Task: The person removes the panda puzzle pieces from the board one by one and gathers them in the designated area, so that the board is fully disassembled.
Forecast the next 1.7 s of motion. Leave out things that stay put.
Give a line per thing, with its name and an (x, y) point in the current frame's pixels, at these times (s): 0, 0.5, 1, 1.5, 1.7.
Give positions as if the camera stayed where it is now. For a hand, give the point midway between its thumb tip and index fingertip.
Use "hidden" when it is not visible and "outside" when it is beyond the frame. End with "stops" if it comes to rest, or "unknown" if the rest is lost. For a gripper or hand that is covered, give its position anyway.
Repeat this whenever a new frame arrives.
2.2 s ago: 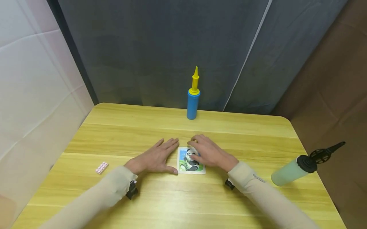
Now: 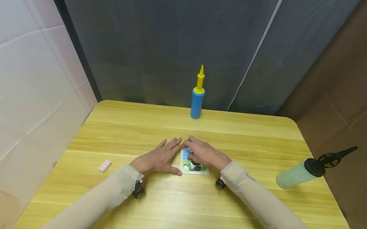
blue sky corner puzzle piece: (186, 152) (186, 152) (186, 151) (189, 145) (199, 136)
right hand: (177, 151) (178, 151) (177, 151) (180, 143) (189, 136)

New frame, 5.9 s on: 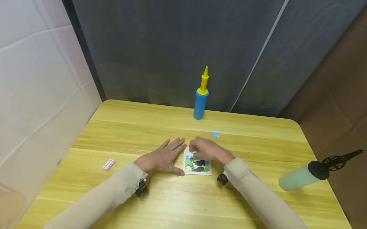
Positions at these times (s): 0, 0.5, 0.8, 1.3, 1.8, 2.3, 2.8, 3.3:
panda head puzzle piece: (194, 153) (195, 152) (195, 151) (197, 151) (196, 152) (198, 151) (201, 148) (219, 135)
right hand: (184, 155) (184, 155) (185, 153) (185, 154) (185, 154) (188, 150) (193, 145) (211, 132)

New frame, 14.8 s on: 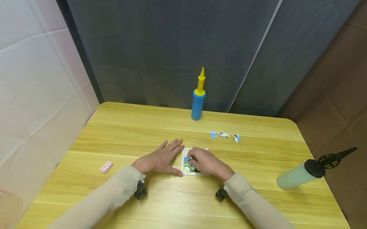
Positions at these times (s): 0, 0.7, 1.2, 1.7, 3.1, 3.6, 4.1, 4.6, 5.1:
sky and bamboo puzzle piece: (187, 160) (188, 157) (201, 148) (214, 145) stops
right hand: (180, 161) (181, 157) (195, 146) (207, 143) (208, 143) (200, 147) (190, 158) (187, 160) (187, 159)

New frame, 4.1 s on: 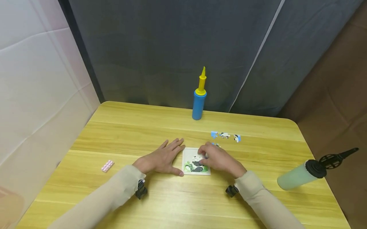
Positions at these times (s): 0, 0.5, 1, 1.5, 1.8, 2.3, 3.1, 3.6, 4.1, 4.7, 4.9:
panda body puzzle piece: (196, 161) (196, 159) (196, 159) (196, 159) (197, 159) (197, 158) (218, 145) (227, 146) stops
right hand: (191, 158) (187, 159) (188, 159) (187, 158) (186, 158) (186, 157) (207, 140) (219, 141) stops

